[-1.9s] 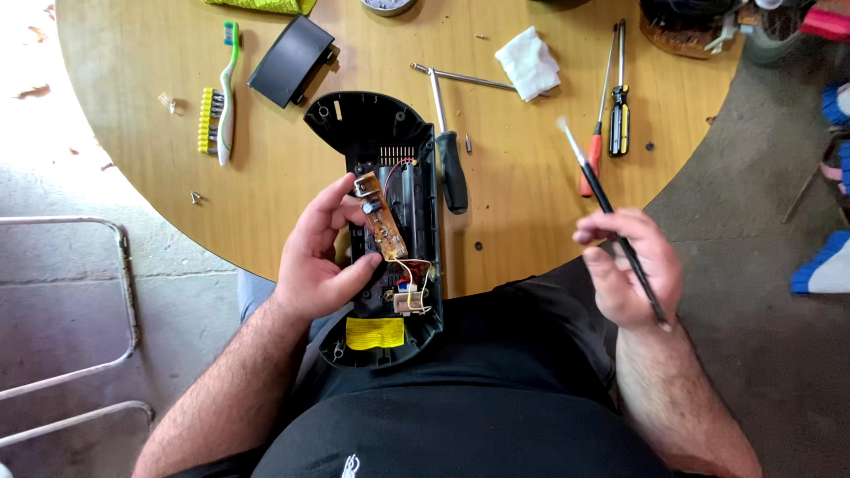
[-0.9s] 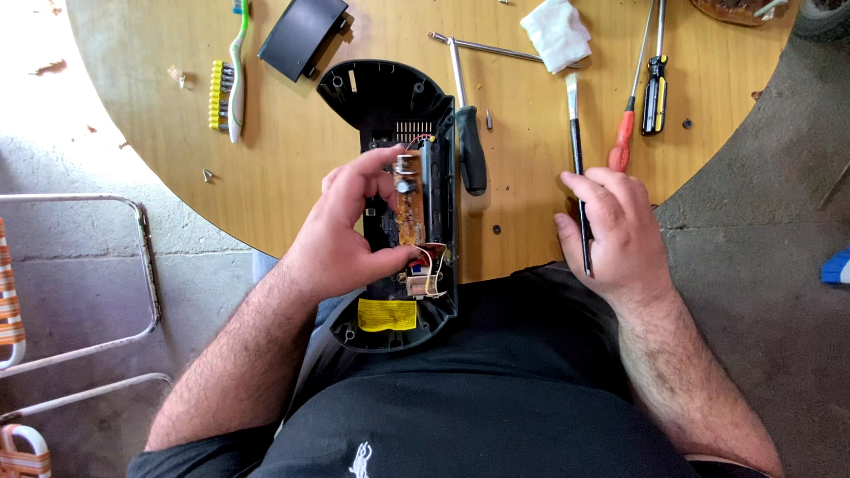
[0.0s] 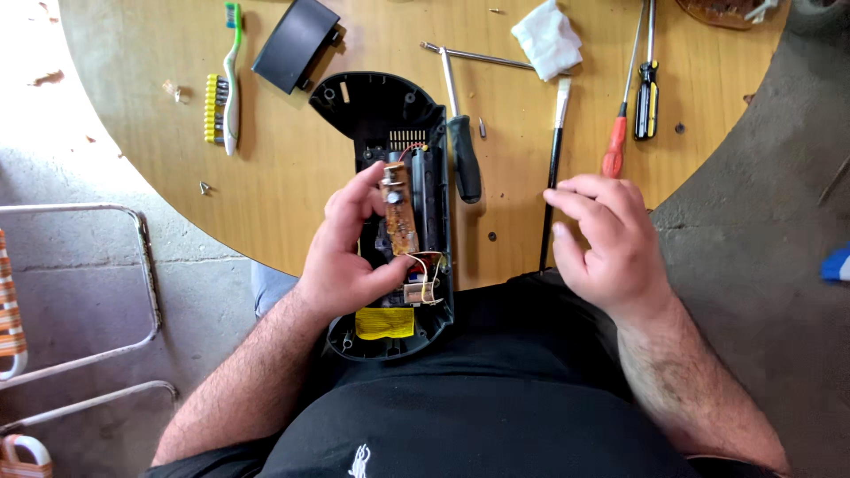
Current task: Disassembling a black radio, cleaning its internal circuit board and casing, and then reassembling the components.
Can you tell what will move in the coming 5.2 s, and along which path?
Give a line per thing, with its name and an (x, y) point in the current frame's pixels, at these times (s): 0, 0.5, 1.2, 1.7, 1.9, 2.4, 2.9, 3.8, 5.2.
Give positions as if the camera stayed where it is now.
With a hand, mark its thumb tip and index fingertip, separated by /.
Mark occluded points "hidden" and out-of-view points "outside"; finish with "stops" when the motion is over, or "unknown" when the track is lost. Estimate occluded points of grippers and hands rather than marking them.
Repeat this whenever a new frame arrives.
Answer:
left hand: (414, 260)/(370, 163) (394, 261)/(387, 167) (390, 259)/(383, 210) (391, 259)/(383, 191) (397, 262)/(384, 196) (393, 259)/(383, 204) (400, 253)/(394, 207) (395, 260)/(389, 211) (408, 261)/(387, 203)
right hand: (561, 217)/(545, 191) (409, 253)/(394, 177) (403, 246)/(389, 182) (399, 246)/(401, 164) (399, 247)/(396, 164) (399, 246)/(394, 165) (402, 247)/(396, 167) (406, 250)/(403, 164) (577, 129)/(571, 121)

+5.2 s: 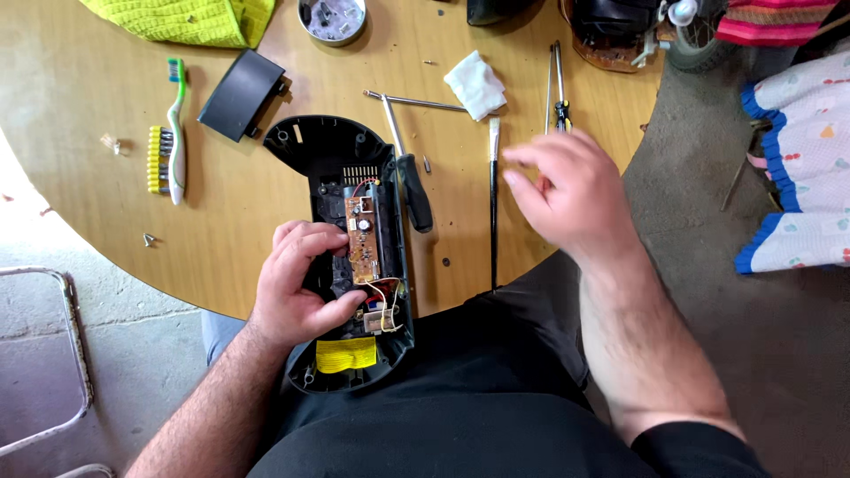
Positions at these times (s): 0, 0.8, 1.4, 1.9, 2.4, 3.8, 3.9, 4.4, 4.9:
yellow and black screwdriver: (562, 109) (562, 109) (562, 109) (562, 109) (562, 109) (562, 109) (562, 109) (589, 112) (694, 279)
small metal screw: (429, 61) (421, 64) (415, 66) (398, 171) (367, 362) (377, 397) (362, 375) (360, 336) (371, 308)
left hand: (369, 294)/(344, 241) (332, 296)/(320, 239) (332, 296)/(316, 239) (310, 301)/(307, 234) (347, 366)/(353, 341) (381, 401)/(377, 394) (364, 382)/(356, 379) (357, 338)/(339, 347) (372, 313)/(350, 307)
right hand: (510, 163)/(503, 156) (431, 67)/(436, 78) (425, 66)/(423, 77) (418, 62)/(422, 74) (383, 366)/(372, 353) (509, 287)/(486, 283) (565, 176)/(550, 161) (580, 146)/(595, 128) (769, 360)/(781, 263)

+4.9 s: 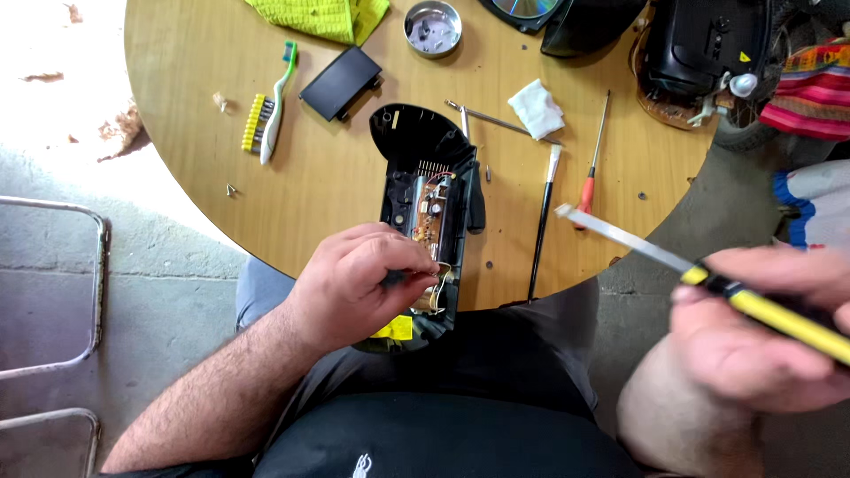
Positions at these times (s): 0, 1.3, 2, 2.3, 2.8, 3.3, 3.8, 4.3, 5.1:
yellow and black screwdriver: (737, 293) (458, 274) (451, 206) (477, 213) (439, 204) (658, 168) (645, 186) (571, 148) (571, 148)
red-handled screwdriver: (587, 191) (587, 191) (587, 191) (587, 191) (587, 191) (587, 191) (587, 191) (582, 190) (624, 270)
small metal screw: (436, 272) hidden (420, 220) (437, 236) (421, 229) (406, 222) (422, 232) (420, 227) (435, 228)
left hand: (437, 276)/(422, 265) (433, 249)/(429, 249) (416, 224)/(414, 208) (433, 235)/(425, 224) (423, 219)/(405, 212) (402, 222)/(398, 214) (419, 230)/(414, 226) (419, 227)/(410, 218) (431, 224)/(427, 222)
right hand: (804, 362)/(821, 285) (518, 327)/(556, 264) (451, 227)/(461, 188) (473, 246)/(512, 168) (422, 227)/(427, 164) (686, 216)/(755, 215) (611, 214)/(612, 208) (572, 211)/(569, 212) (668, 295)/(711, 270)

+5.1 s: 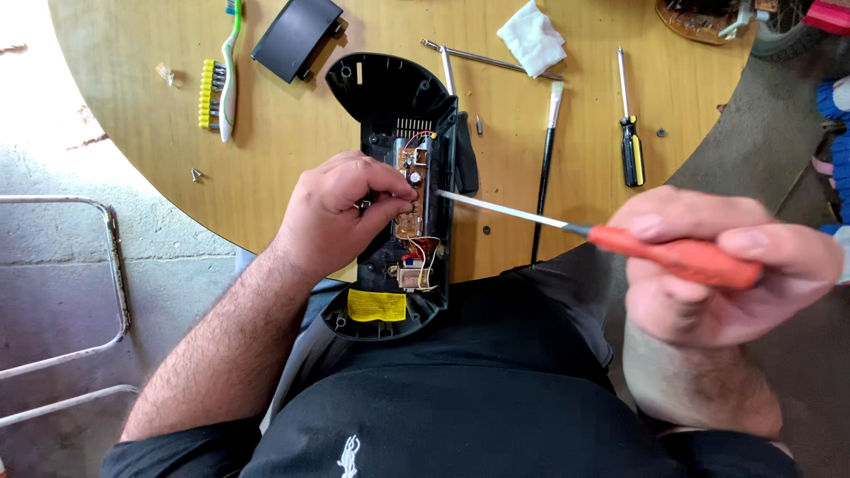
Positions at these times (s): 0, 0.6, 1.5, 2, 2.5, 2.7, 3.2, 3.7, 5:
red-handled screwdriver: (631, 244) (518, 245) (414, 231) (424, 218) (361, 236) (305, 237) (203, 256) (262, 202) hidden
left hand: (410, 196)/(403, 195) (407, 201)/(423, 189) (390, 202)/(399, 176) (388, 226)/(388, 190) (385, 228)/(392, 194) (386, 227)/(392, 196) (390, 227)/(396, 198) (392, 226)/(400, 203) (398, 246)/(399, 206)
right hand: (684, 277)/(742, 244) (602, 282)/(673, 225) (521, 222)/(589, 154) (511, 212)/(563, 159) (480, 219)/(527, 165) (438, 229)/(470, 174) (416, 230)/(417, 182) (424, 191)/(458, 112) (504, 227)/(496, 178)

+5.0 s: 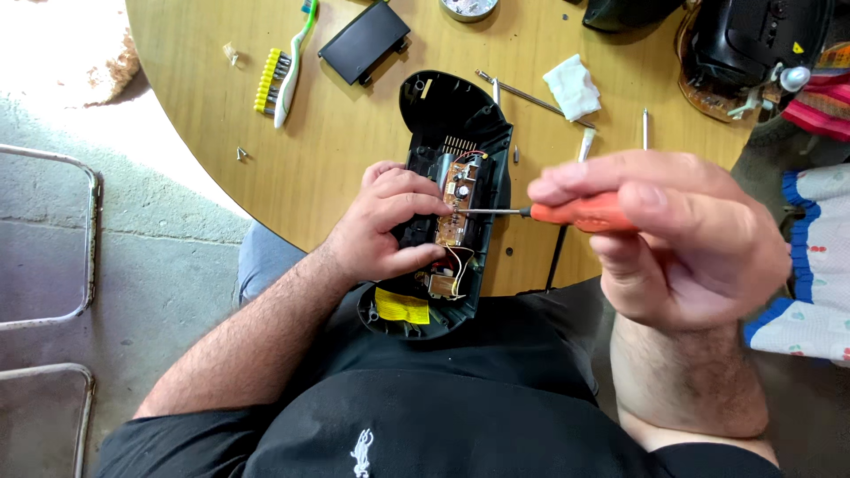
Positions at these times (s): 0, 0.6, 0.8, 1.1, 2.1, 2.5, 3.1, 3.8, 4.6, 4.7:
red-handled screwdriver: (564, 212) (570, 221) (556, 218) (567, 217) (566, 209) (582, 203) (567, 214) (551, 201) (537, 198) (537, 201)
right hand: (610, 233)/(625, 189) (570, 273)/(637, 221) (589, 257)/(630, 188) (555, 243)/(661, 221) (598, 246)/(675, 197) (642, 252)/(698, 206) (629, 241)/(673, 189) (605, 231)/(645, 193) (575, 211)/(635, 165) (555, 215)/(633, 177)

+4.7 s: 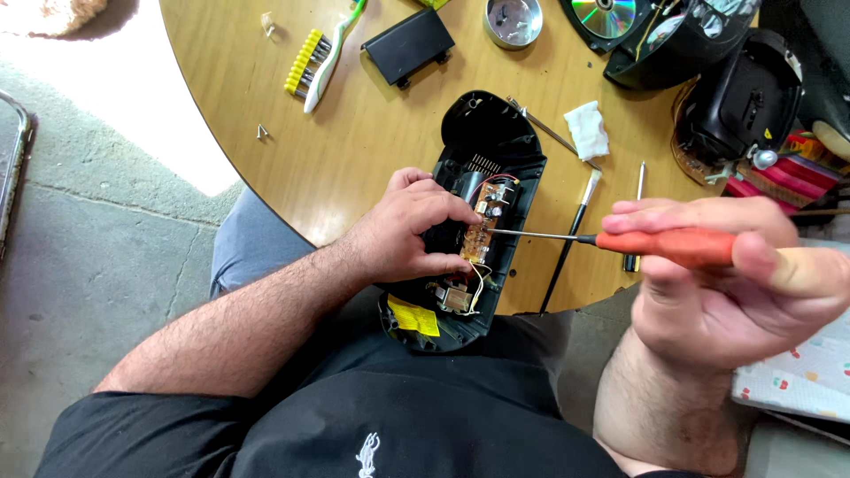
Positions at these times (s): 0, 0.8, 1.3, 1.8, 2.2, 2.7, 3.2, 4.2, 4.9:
yellow and black screwdriver: (635, 228) (635, 228) (635, 228) (643, 234) (747, 235) (604, 258) (568, 231) (564, 233) (552, 217)
red-handled screwdriver: (635, 243) (751, 239) (662, 202) (651, 192) stops
left hand: (470, 277)/(475, 225) (481, 271)/(489, 234) (480, 270)/(486, 233) (478, 268)/(486, 229) (469, 269)/(475, 215) stops
right hand: (649, 258)/(749, 240) (741, 242)/(766, 276) (646, 213)/(666, 218) (623, 264)/(641, 235) (770, 260)/(793, 251) (661, 285)/(694, 257) (605, 250)/(633, 226) (587, 255)/(630, 227) (582, 239)/(622, 199)

